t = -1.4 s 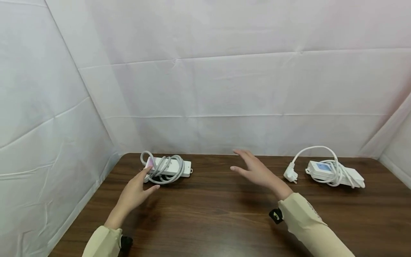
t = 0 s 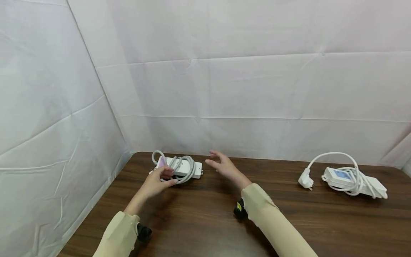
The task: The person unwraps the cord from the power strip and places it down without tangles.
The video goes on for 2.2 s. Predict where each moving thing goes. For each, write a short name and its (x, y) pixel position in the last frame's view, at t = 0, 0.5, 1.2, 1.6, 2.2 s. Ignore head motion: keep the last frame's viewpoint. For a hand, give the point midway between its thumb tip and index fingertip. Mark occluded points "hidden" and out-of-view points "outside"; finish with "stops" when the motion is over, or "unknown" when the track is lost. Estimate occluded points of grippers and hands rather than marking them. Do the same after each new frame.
left hand: (181, 174) (187, 175) (188, 178) (188, 179) (179, 176)
right hand: (213, 155) (206, 159) (199, 168) (199, 169) (204, 169)

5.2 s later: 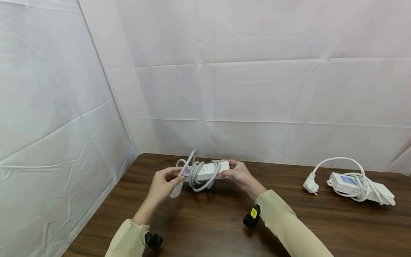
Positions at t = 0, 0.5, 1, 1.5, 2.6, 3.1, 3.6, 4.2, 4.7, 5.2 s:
white power strip with purple label and grey cord: (205, 171) (204, 172) (203, 173) (204, 173) (207, 171) (209, 171) (210, 173) (211, 174) (210, 178) (210, 178)
left hand: (190, 172) (179, 165) (171, 163) (165, 164) (159, 175) (155, 178) (155, 170) (156, 163) (155, 161) (153, 158)
right hand: (224, 168) (223, 168) (224, 168) (224, 167) (227, 165) (229, 165) (230, 166) (232, 168) (230, 173) (231, 174)

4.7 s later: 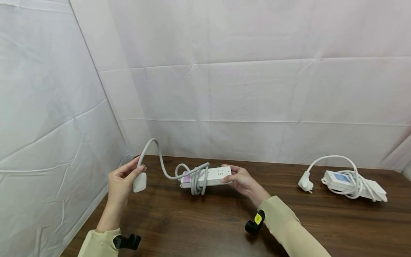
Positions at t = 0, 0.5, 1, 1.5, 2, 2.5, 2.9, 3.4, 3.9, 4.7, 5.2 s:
white power strip with purple label and grey cord: (206, 177) (206, 177) (207, 178) (210, 182) (210, 182) (209, 183) (210, 183) (212, 183) stops
left hand: (151, 160) (150, 157) (149, 156) (151, 157) (152, 157) (150, 158) (149, 157) (149, 156) (147, 152) (137, 144) (131, 147)
right hand: (227, 172) (227, 173) (227, 175) (228, 178) (227, 179) (226, 180) (228, 182) (231, 181) stops

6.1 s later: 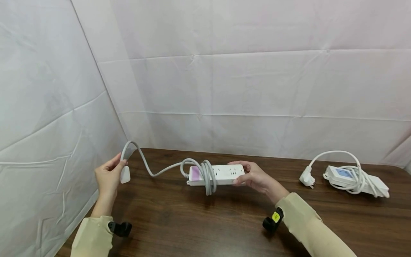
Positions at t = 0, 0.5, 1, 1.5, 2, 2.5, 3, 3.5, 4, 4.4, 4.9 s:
white power strip with purple label and grey cord: (216, 175) (216, 171) (216, 167) (217, 163) (220, 164) (220, 166) (220, 166) (220, 166) (220, 166) (220, 165) (218, 163)
left hand: (132, 155) (132, 160) (131, 167) (123, 174) (118, 175) (117, 174) (118, 176) (135, 169) (166, 162) (192, 170) (209, 178)
right hand: (234, 172) (234, 169) (235, 166) (237, 162) (240, 162) (239, 164) (238, 164) (238, 164) (238, 164) (238, 164) (237, 161)

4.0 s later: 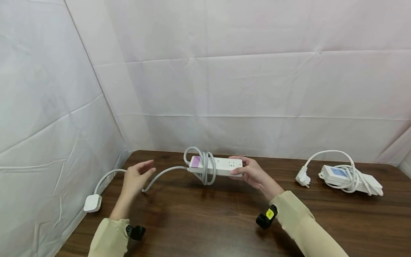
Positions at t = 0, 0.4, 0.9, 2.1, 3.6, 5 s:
white power strip with purple label and grey cord: (216, 166) (216, 165) (214, 163) (214, 165) (225, 172) (231, 167)
left hand: (161, 163) (187, 171) (205, 178) (219, 182) (205, 165) (192, 164)
right hand: (234, 164) (234, 164) (233, 161) (233, 163) (243, 170) (249, 165)

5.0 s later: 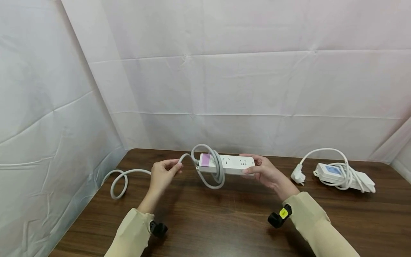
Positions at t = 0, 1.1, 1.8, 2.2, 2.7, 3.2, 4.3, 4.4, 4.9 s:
white power strip with purple label and grey cord: (227, 164) (229, 164) (229, 168) (229, 170) (228, 173) (229, 176) (229, 183) stops
left hand: (188, 161) (193, 168) (195, 163) (193, 159) (191, 152) (188, 145) (181, 134) stops
right hand: (245, 163) (248, 162) (246, 165) (247, 167) (245, 169) (246, 172) (246, 178) stops

